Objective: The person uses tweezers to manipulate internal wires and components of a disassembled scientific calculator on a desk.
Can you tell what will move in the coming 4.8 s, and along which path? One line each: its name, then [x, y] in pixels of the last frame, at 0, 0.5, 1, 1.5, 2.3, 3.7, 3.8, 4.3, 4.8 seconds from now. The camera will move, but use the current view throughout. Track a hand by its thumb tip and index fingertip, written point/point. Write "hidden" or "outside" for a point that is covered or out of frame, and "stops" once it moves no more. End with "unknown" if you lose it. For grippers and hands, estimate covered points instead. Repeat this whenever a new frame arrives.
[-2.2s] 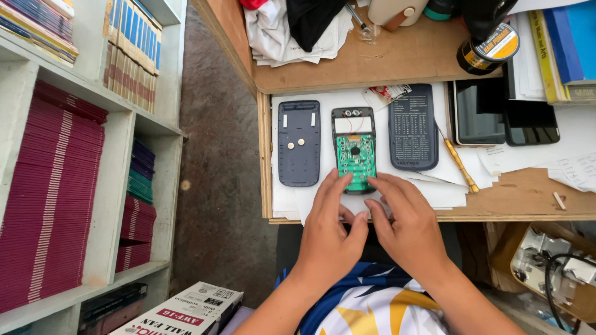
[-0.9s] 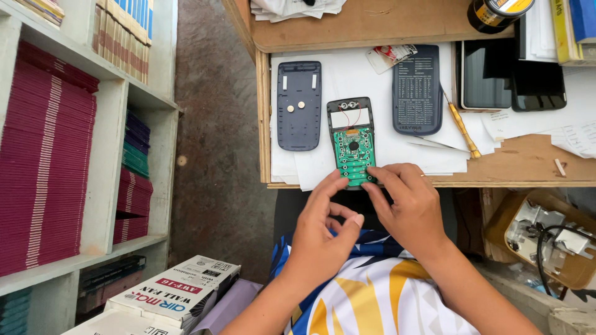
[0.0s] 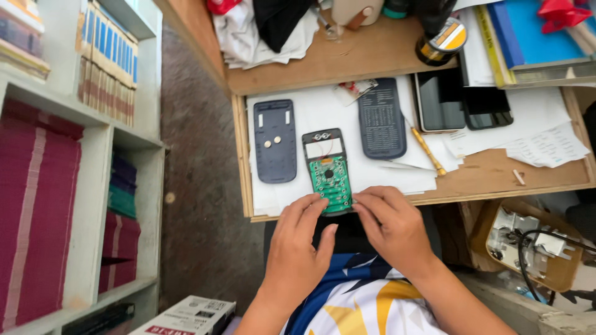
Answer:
metal tweezers: [411, 166] [396, 171] hidden hidden hidden [365, 206] [362, 205] [365, 206] [376, 210]
left hand: [332, 226]/[326, 201] [332, 211]/[323, 176] [344, 216]/[335, 175] [344, 214]/[334, 170] [345, 215]/[331, 168] [322, 218]/[307, 192] [319, 221]/[311, 194] [329, 221]/[323, 199] [336, 221]/[329, 205]
right hand: [359, 204]/[356, 194] [398, 174]/[397, 165] [379, 209]/[377, 202] [370, 215]/[360, 208] [367, 215]/[358, 208] [357, 204]/[352, 192] [354, 205]/[349, 187] [353, 206]/[354, 180] [360, 208]/[360, 193]

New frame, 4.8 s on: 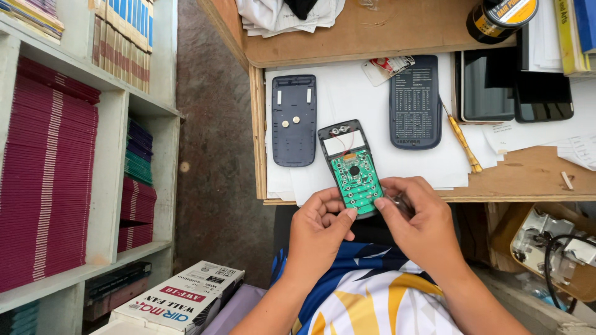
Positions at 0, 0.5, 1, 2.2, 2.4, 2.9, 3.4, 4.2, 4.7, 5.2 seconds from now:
opened calculator with green circuit board: [352, 169] [377, 170] [375, 177] [368, 186] [368, 187] [369, 187] [368, 190] [368, 184] [367, 171] [370, 161]
metal tweezers: [399, 202] [416, 201] [416, 194] [417, 189] [418, 189] [418, 188] [416, 191] [416, 189] [430, 169] [431, 170]
left hand: [354, 211]/[347, 193] [361, 201]/[362, 194] [358, 203]/[358, 202] [349, 193]/[352, 186] [349, 193]/[352, 186] [349, 196]/[352, 188] [348, 196]/[351, 190] [350, 190]/[353, 182] [355, 176]/[354, 167] [361, 164]/[358, 148]
right hand: [382, 200]/[383, 183] [395, 201]/[390, 189] [398, 200]/[391, 190] [400, 189]/[392, 184] [400, 191]/[393, 186] [400, 190]/[395, 188] [399, 195]/[395, 193] [398, 192]/[393, 191] [427, 179]/[425, 162] [406, 174]/[397, 156]

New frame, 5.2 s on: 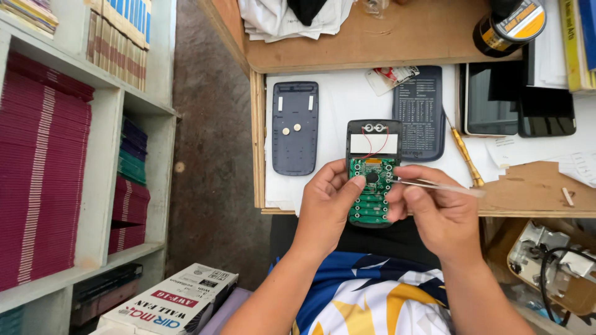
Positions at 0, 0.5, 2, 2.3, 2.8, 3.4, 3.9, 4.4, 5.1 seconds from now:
metal tweezers: [436, 186] [412, 183] [401, 180] [400, 179] [399, 178] [400, 177] [401, 174] [400, 175] [428, 178]
right hand: [410, 189]/[401, 170] [383, 178]/[398, 175] [378, 173]/[392, 175] [378, 172]/[390, 174] [379, 172]/[390, 173] [379, 172]/[391, 173] [381, 171]/[394, 171] [379, 171]/[392, 171] [403, 170]/[421, 173]

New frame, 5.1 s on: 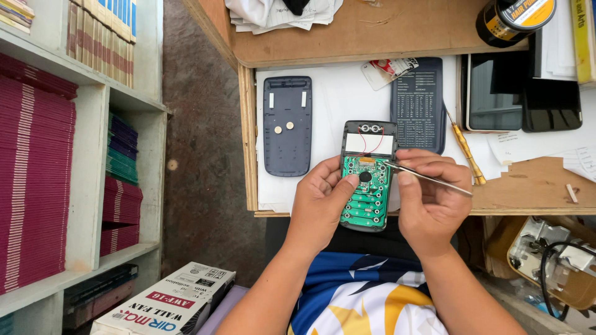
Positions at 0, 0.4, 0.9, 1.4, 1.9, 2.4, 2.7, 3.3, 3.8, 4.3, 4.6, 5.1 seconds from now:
metal tweezers: [427, 179] [417, 179] [415, 178] [416, 179] [408, 178] [404, 179] [405, 181] [413, 187] [410, 184] stops
right hand: [402, 170]/[420, 173] [391, 173]/[414, 174] [391, 171]/[409, 175] [390, 171]/[408, 176] [384, 172]/[401, 174] [380, 172]/[397, 173] [383, 173]/[400, 176] [388, 177]/[407, 181] [385, 173]/[402, 178] [385, 172]/[403, 177] stops

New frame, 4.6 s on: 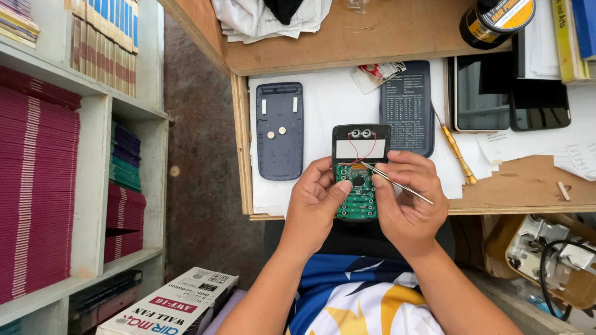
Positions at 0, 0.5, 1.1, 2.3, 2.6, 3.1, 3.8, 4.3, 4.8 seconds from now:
opened calculator with green circuit board: [359, 174] [360, 175] [358, 176] [329, 201] [332, 216] [330, 225] [341, 213] [346, 215] [346, 217]
metal tweezers: [397, 183] [398, 182] [417, 181] [387, 181] [394, 178] [407, 173] [404, 210] [398, 211] [385, 219]
left hand: [350, 181]/[345, 157] [351, 181]/[346, 157] [347, 181]/[344, 159] [327, 194]/[317, 176] [334, 203]/[325, 182] [304, 200]/[322, 200] [310, 201]/[331, 182] [317, 203]/[338, 188] [330, 206]/[340, 187]
right hand: [372, 173]/[389, 178] [374, 171]/[393, 175] [388, 173]/[410, 174] [382, 179]/[385, 177] [375, 178]/[376, 175] [415, 179]/[406, 167] [369, 222]/[354, 181] [362, 220]/[346, 188] [354, 229]/[340, 191]

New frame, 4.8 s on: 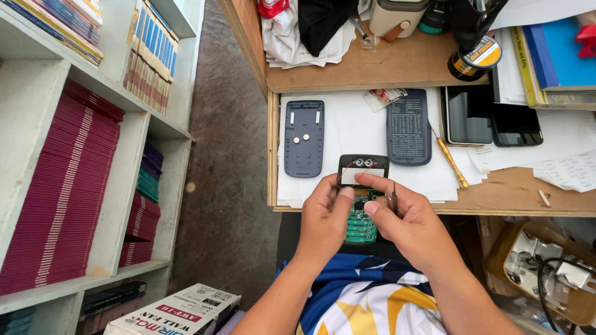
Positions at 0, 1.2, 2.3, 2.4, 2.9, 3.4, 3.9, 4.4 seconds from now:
opened calculator with green circuit board: [361, 198] [349, 196] [359, 179] [359, 184] [359, 178] [365, 182] [359, 185] [358, 199]
metal tweezers: [394, 199] [413, 181] [460, 178] [458, 182] [444, 180] [427, 219] [422, 186] [418, 162]
left hand: [348, 190]/[357, 175] [343, 182]/[344, 173] [348, 188]/[342, 172] [345, 188]/[344, 177] [343, 181]/[342, 179] [349, 181]/[351, 177] [367, 183]/[361, 161] [370, 193]/[365, 176]
right hand: [368, 207]/[357, 178] [415, 189]/[402, 169] [440, 188]/[437, 169] [443, 192]/[439, 177] [426, 196]/[421, 191] [389, 192]/[398, 187] [394, 162]/[394, 158] [386, 164]/[388, 162]

